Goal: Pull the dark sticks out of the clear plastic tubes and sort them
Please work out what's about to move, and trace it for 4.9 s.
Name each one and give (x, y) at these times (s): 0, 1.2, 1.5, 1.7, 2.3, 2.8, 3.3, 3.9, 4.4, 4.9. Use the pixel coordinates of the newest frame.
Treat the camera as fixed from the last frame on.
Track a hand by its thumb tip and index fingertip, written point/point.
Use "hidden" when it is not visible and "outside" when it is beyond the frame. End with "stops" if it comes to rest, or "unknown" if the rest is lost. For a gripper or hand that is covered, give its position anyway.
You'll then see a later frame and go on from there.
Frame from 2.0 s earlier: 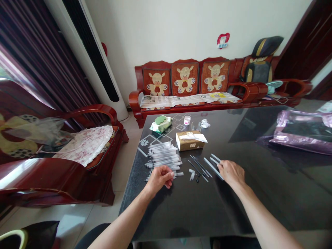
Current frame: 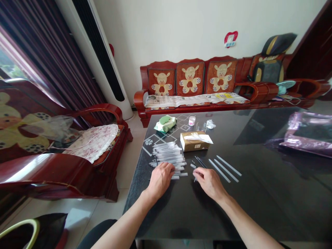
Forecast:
clear plastic tube: (172, 178) (171, 167) (171, 167) (172, 167) (172, 167) (173, 168) (174, 169) (167, 162) (184, 177) (190, 186)
left hand: (175, 171)/(175, 172) (173, 164)/(175, 167) (173, 164)/(175, 167) (173, 164)/(174, 167) (173, 164)/(175, 167) (172, 164)/(175, 165) (175, 165)/(177, 166) (167, 159)/(169, 159) (186, 176)/(187, 176) (177, 167)/(180, 167)
right hand: (195, 172)/(194, 176) (185, 179)/(184, 188) (185, 180)/(185, 187) (186, 178)/(184, 187) (186, 179)/(183, 187) (208, 170)/(211, 175) (194, 176)/(195, 184) (215, 173)/(218, 180) (193, 176)/(192, 186) (190, 180)/(181, 190)

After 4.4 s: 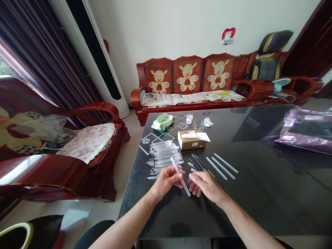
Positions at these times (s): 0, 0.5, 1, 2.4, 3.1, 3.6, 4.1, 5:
clear plastic tube: (181, 176) (186, 186) (184, 181) (223, 159) (227, 164) stops
clear plastic tube: (167, 178) (167, 178) (167, 178) (167, 178) (167, 181) (166, 172) (168, 168) (166, 164)
left hand: (183, 175)/(184, 175) (174, 166)/(176, 166) (151, 151)/(152, 155) (171, 167)/(175, 166) (170, 181)/(171, 181) (167, 160)/(169, 159) (170, 164)/(173, 166) (166, 160)/(168, 162)
right hand: (190, 175)/(189, 185) (186, 179)/(178, 190) (185, 184)/(189, 193) (216, 161)/(215, 164) (201, 167)/(199, 171) (180, 180)/(175, 190) (183, 180)/(178, 192) (208, 169)/(212, 177)

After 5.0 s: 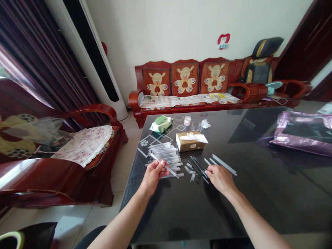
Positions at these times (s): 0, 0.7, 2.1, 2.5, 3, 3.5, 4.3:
clear plastic tube: (165, 167) (175, 173) (177, 176) (176, 180) (178, 175) (179, 176) (193, 161)
left hand: (165, 162)/(166, 164) (175, 171)/(178, 169) (175, 170)/(177, 165) (169, 165)/(171, 166) (167, 163)/(168, 164) (168, 164)/(169, 164) (185, 149)/(184, 150)
right hand: (206, 170)/(210, 178) (186, 176)/(184, 188) (184, 183)/(180, 191) (183, 184)/(179, 195) (181, 181)/(184, 189) (182, 179)/(183, 191) (194, 159)/(193, 166)

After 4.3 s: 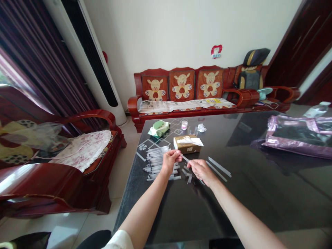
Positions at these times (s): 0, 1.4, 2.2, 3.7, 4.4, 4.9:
clear plastic tube: (189, 163) (189, 169) (214, 167) (221, 168) stops
clear plastic tube: hidden hidden (169, 177) (184, 160) (181, 158) (180, 158)
left hand: (181, 151)/(181, 153) (187, 166)/(189, 163) (172, 166)/(175, 164) (185, 156)/(185, 154) (181, 154)/(181, 155) (179, 153)/(180, 155)
right hand: (190, 160)/(189, 168) (186, 166)/(185, 171) (211, 163)/(212, 167) (194, 167)/(191, 174) stops

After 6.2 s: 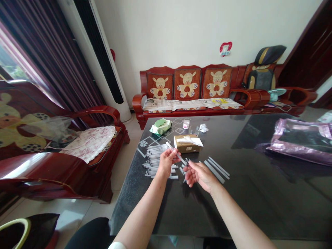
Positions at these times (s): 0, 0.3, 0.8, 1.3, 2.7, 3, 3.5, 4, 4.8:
clear plastic tube: (177, 154) (177, 155) (177, 156) (178, 156) (180, 157) (182, 162) (189, 169) (186, 164) (185, 162)
left hand: (177, 150)/(178, 151) (177, 151)/(178, 152) (176, 151)/(176, 153) (179, 153)/(179, 153) (183, 156)/(183, 155) (183, 159)/(183, 155) (179, 153)/(182, 153) stops
right hand: (189, 163)/(185, 170) (189, 163)/(185, 170) (203, 165)/(205, 170) (190, 163)/(188, 171) unknown

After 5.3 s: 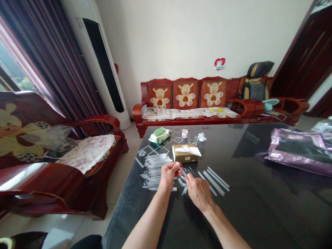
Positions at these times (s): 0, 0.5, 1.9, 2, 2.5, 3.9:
clear plastic tube: (184, 174) (185, 174) (204, 182) stops
clear plastic tube: (163, 189) (163, 189) (163, 189) (163, 189) hidden (172, 173)
left hand: (181, 162)/(182, 165) (179, 162)/(181, 164) (185, 172)/(186, 173) (182, 173)/(184, 172) unknown
right hand: (186, 177)/(187, 184) (188, 177)/(188, 187) (215, 176)/(216, 179) (215, 176)/(215, 178) (205, 173)/(205, 177) (184, 179)/(181, 188)

